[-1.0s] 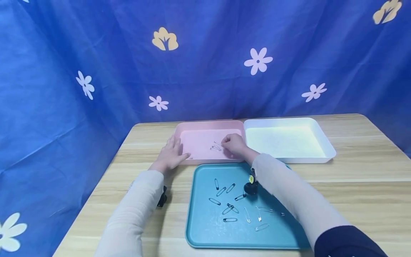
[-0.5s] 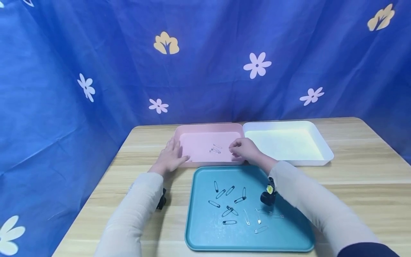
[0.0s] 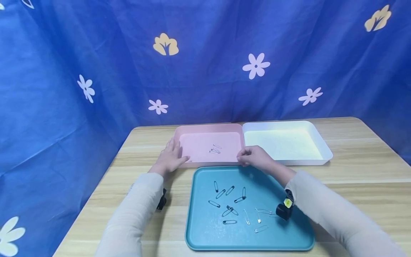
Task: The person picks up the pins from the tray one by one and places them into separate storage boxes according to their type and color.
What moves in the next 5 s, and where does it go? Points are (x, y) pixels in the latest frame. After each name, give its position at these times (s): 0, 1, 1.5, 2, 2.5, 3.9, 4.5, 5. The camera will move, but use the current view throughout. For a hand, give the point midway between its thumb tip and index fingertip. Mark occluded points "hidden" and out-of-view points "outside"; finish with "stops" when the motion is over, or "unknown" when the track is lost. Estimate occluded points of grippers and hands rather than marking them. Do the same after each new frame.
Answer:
silver safety pin: (265, 211) (265, 211) (265, 211) (265, 211) (260, 208) (242, 179) (228, 157) (217, 147)
right hand: (227, 159) (244, 185) (251, 202) (254, 211) (256, 209) (232, 176) (221, 158) (210, 148)

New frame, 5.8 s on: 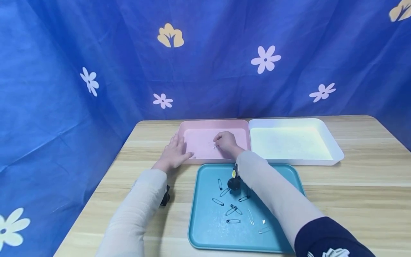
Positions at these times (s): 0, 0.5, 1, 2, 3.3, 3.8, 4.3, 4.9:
right hand: (204, 143) (204, 144) (205, 140) (218, 147) (247, 180) (260, 196) (268, 210) (272, 219)

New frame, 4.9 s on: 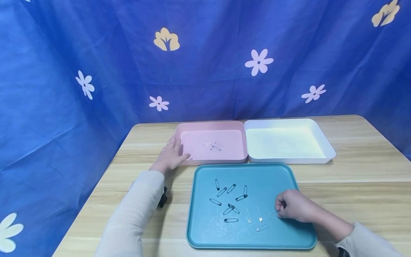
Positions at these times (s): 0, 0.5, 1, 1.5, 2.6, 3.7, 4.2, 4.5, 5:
silver safety pin: (275, 213) (273, 211) (263, 195) (247, 177) (217, 147) (213, 151) stops
right hand: (269, 216) (267, 211) (255, 192) (238, 176) (211, 148) (205, 151) (207, 145) (208, 146) (216, 151)

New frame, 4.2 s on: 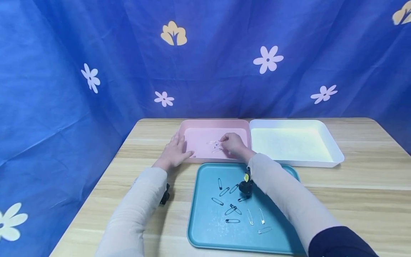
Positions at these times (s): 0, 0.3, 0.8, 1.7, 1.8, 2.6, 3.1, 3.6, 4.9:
silver safety pin: (262, 216) (262, 216) (262, 216) (262, 216) (262, 216) (262, 216) (262, 216) (262, 220) (242, 179)
right hand: (211, 144) (212, 144) (220, 150) (236, 167) (237, 171) (247, 207) (251, 214) (255, 218) (234, 180)

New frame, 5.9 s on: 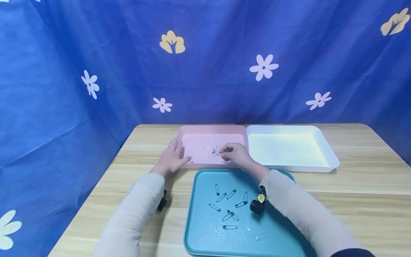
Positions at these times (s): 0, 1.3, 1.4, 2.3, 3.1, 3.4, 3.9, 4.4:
silver safety pin: (216, 152) (206, 153) stops
right hand: (210, 155) (198, 154) (198, 153) (207, 154) (227, 169) (236, 178) (245, 205) (252, 223)

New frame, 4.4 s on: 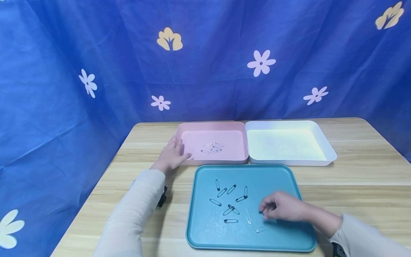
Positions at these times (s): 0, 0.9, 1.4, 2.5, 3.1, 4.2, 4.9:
silver safety pin: (263, 228) (261, 229) (256, 223) (233, 166) (215, 148) (206, 145) (206, 146)
right hand: (251, 217) (254, 231) (249, 223) (224, 166) (208, 150) (199, 149) (200, 149)

